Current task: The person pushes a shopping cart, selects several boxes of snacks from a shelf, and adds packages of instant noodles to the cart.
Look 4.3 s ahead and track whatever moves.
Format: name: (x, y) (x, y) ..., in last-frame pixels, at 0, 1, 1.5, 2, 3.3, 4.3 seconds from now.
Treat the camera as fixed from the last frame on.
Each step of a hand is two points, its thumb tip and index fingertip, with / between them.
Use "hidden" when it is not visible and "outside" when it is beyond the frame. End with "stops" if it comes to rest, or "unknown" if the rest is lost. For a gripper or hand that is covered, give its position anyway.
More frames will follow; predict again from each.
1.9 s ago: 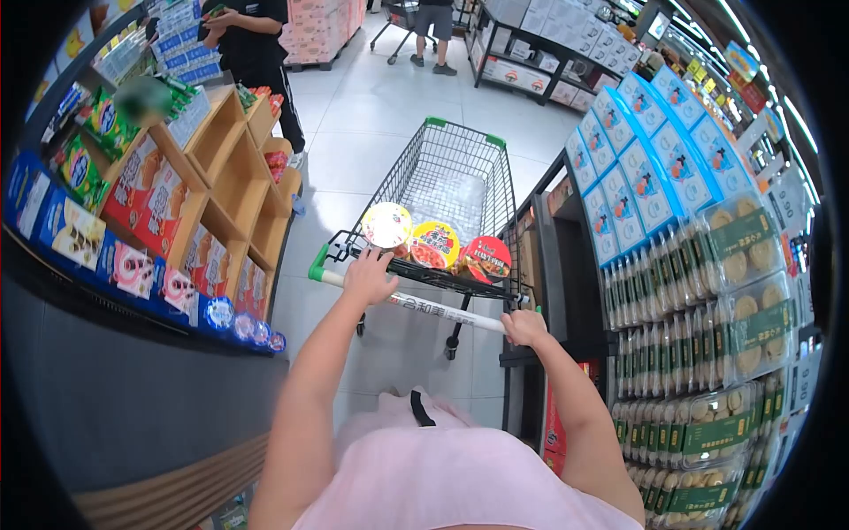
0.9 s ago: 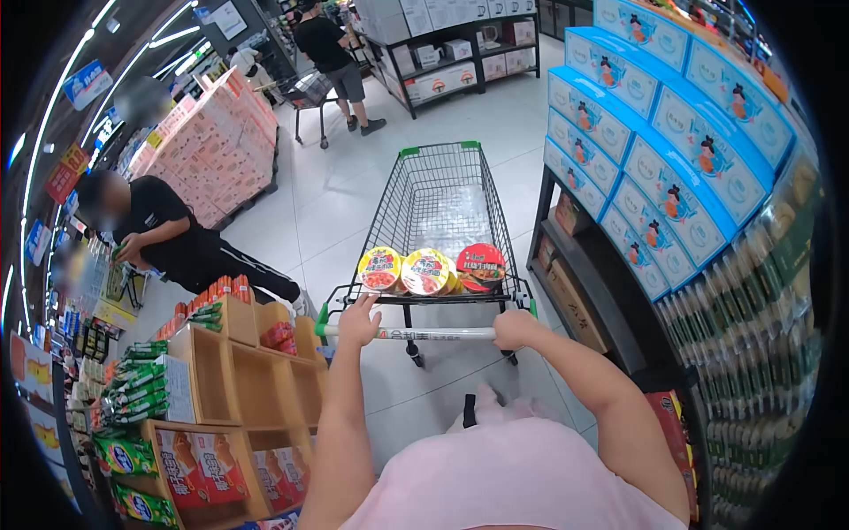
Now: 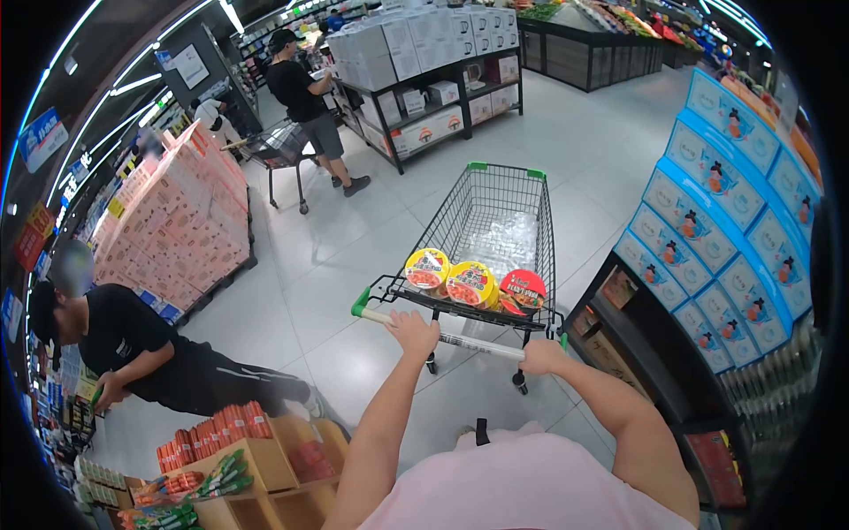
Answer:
shopping cart with green corners: (488, 245) (521, 168) (540, 154) (549, 137) (579, 125) (599, 126)
left hand: (430, 322)/(414, 318) (472, 215)/(462, 225) (499, 186)/(489, 194) (520, 165)/(510, 172) (557, 145)/(545, 146) (574, 130)/(564, 131)
right hand: (524, 367)/(531, 362) (562, 312)/(566, 310) (569, 323)/(567, 326) (555, 260)/(556, 259) (588, 243)/(594, 237) (621, 191)/(608, 194)

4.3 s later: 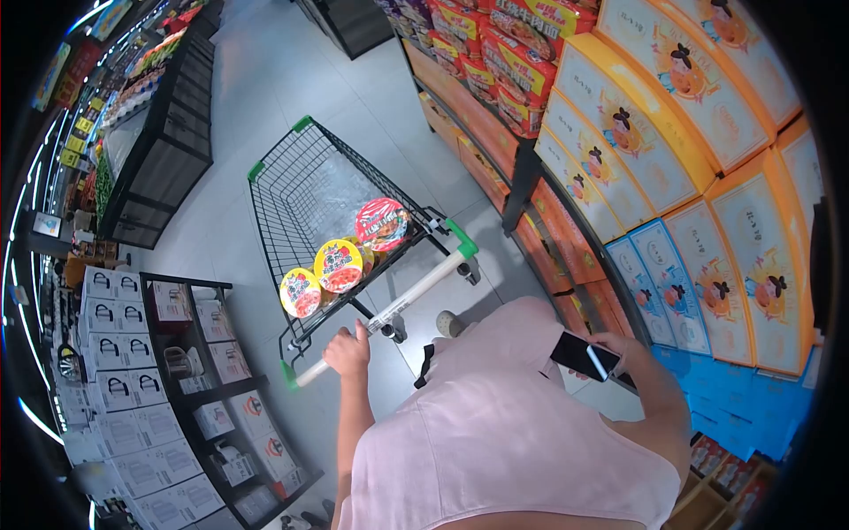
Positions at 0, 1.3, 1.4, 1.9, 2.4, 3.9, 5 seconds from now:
shopping cart with green corners: (338, 225) (314, 183) (316, 179) (322, 169) (329, 160) (326, 147) (304, 150)
smartphone: (585, 355) (516, 249) (525, 250) (539, 291) (547, 288) hidden hidden
left hand: (357, 322)/(349, 340) (313, 258)/(306, 276) (313, 256)/(306, 275) (320, 246)/(314, 266) (325, 236)/(320, 254) (335, 213)/(327, 232) (347, 221)/(343, 245)
right hand: (587, 339)/(570, 358) (539, 237)/(505, 239) (543, 241)/(513, 241) (545, 311)/(520, 281) (564, 306)/(534, 287) (547, 273)/(550, 286) (433, 178)/(435, 176)

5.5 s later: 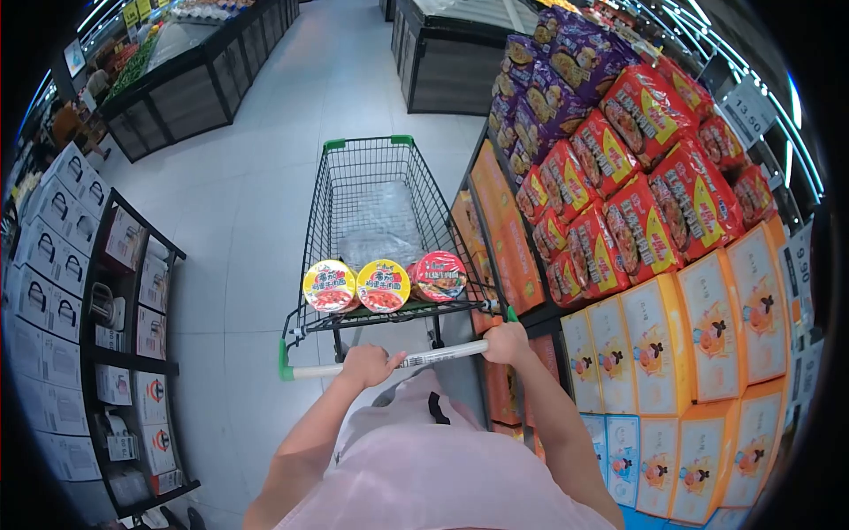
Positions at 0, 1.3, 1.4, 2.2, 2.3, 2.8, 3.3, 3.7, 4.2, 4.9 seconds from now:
shopping cart with green corners: (377, 232) (422, 318) (423, 320) (424, 328) (424, 329) (425, 327) (425, 326) (431, 337) (420, 332) (420, 332)
orange and white snack box: (756, 307) (756, 307) (756, 307) (756, 410) (756, 409) (755, 409) (753, 412) (747, 408) (554, 471) (492, 457)
left hand: (404, 354)/(380, 369) (426, 446)/(417, 435) (418, 448)/(413, 437) (411, 458)/(405, 448) (412, 458)/(405, 449) (411, 456)/(406, 447) (411, 456)/(406, 447) (431, 472)/(426, 450) (543, 528)/(550, 477) (476, 486)/(473, 460)
right hand: (488, 349)/(491, 347) (686, 513)/(710, 506) unknown

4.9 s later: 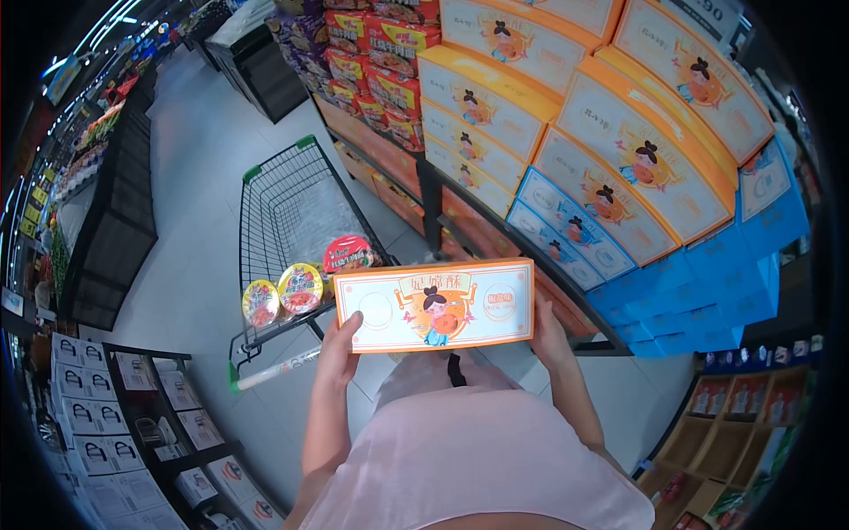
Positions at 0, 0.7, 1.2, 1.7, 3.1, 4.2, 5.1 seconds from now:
shopping cart with green corners: (299, 238) (299, 238) (299, 238) (274, 239) (268, 234) (285, 231) (295, 230)
orange and white snack box: (435, 307) (448, 313) (447, 310) (376, 248) (304, 256) (311, 245) (311, 245)
left hand: (356, 315)/(361, 300) (383, 345)/(370, 312) (379, 338)/(358, 301) (288, 300)/(273, 289) (296, 318)/(293, 312) (294, 301)/(296, 306) (296, 300)/(298, 304)
right hand: (544, 301)/(519, 285) (530, 323)/(537, 286) (527, 324)/(535, 288) (424, 220)/(425, 215) (307, 244)/(322, 231) (99, 255)/(112, 262) (163, 419)/(138, 461)

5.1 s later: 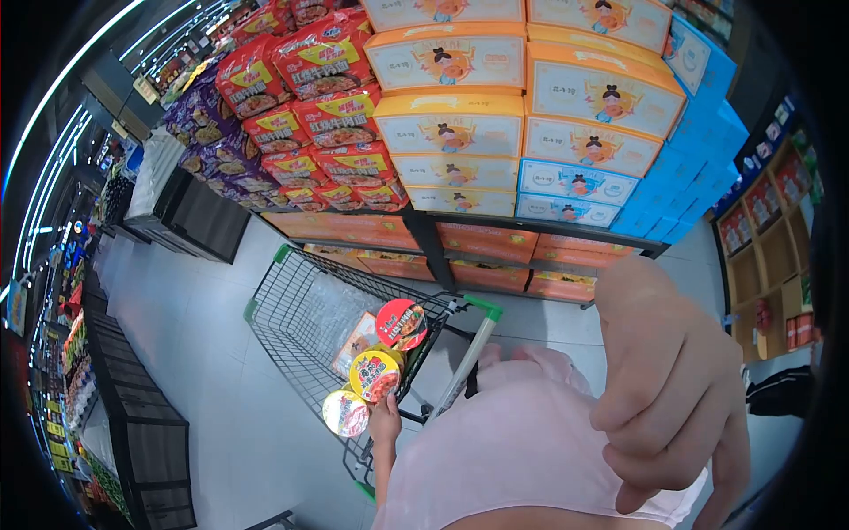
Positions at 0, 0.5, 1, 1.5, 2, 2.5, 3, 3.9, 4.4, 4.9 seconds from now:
shopping cart with green corners: (345, 338) (348, 333) (335, 319) stops
orange and white snack box: (604, 95) (604, 95) (604, 95) (592, 100) (591, 100) (590, 101) (588, 101) (589, 101) (590, 107) (548, 142)
left hand: (390, 397)/(391, 399) (390, 401)/(385, 400) (477, 215)/(452, 178) (555, 80)/(521, 62) (563, 86)/(522, 68) (561, 89)/(523, 73) (564, 87)/(526, 73) (573, 89)/(536, 66) (569, 91)/(534, 66) (481, 120)/(460, 110)
right hand: (609, 502)/outside (636, 434)/(672, 468) (628, 199)/(629, 196) (662, 226)/(657, 223) (645, 210)/(642, 195) (649, 171)/(663, 142) (652, 162)/(663, 139) (650, 159)/(661, 140) (645, 159)/(657, 136) (660, 170)/(667, 145)

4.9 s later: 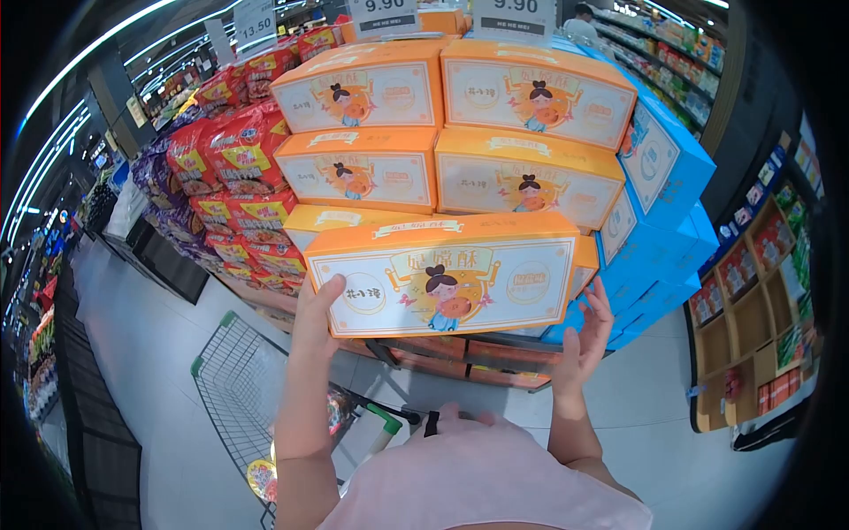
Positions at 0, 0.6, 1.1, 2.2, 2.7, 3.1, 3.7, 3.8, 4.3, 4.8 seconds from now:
shopping cart with green corners: (263, 395) (263, 395) (263, 395) (267, 417) (259, 419) (259, 419) (260, 413) (259, 412) (261, 414) (259, 407)
orange and white snack box: (444, 278) (355, 389) (313, 418) (246, 411) (265, 414) (274, 416) (259, 418) (260, 418) (271, 414) (290, 409)
left hand: (340, 278)/(337, 250) (277, 399)/(292, 392) (250, 440)/(264, 429) (276, 516)/(256, 512) (283, 517)/(269, 512) (281, 514)/(267, 508) stops
right hand: (567, 327)/(587, 292) (449, 350)/(423, 336) (377, 368)/(361, 353) (261, 389)/(266, 377) (268, 399)/(276, 389) (278, 402)/(282, 397) (260, 399)/(264, 394) (268, 397)/(269, 390) (285, 389)/(286, 385) (297, 382)/(295, 371)

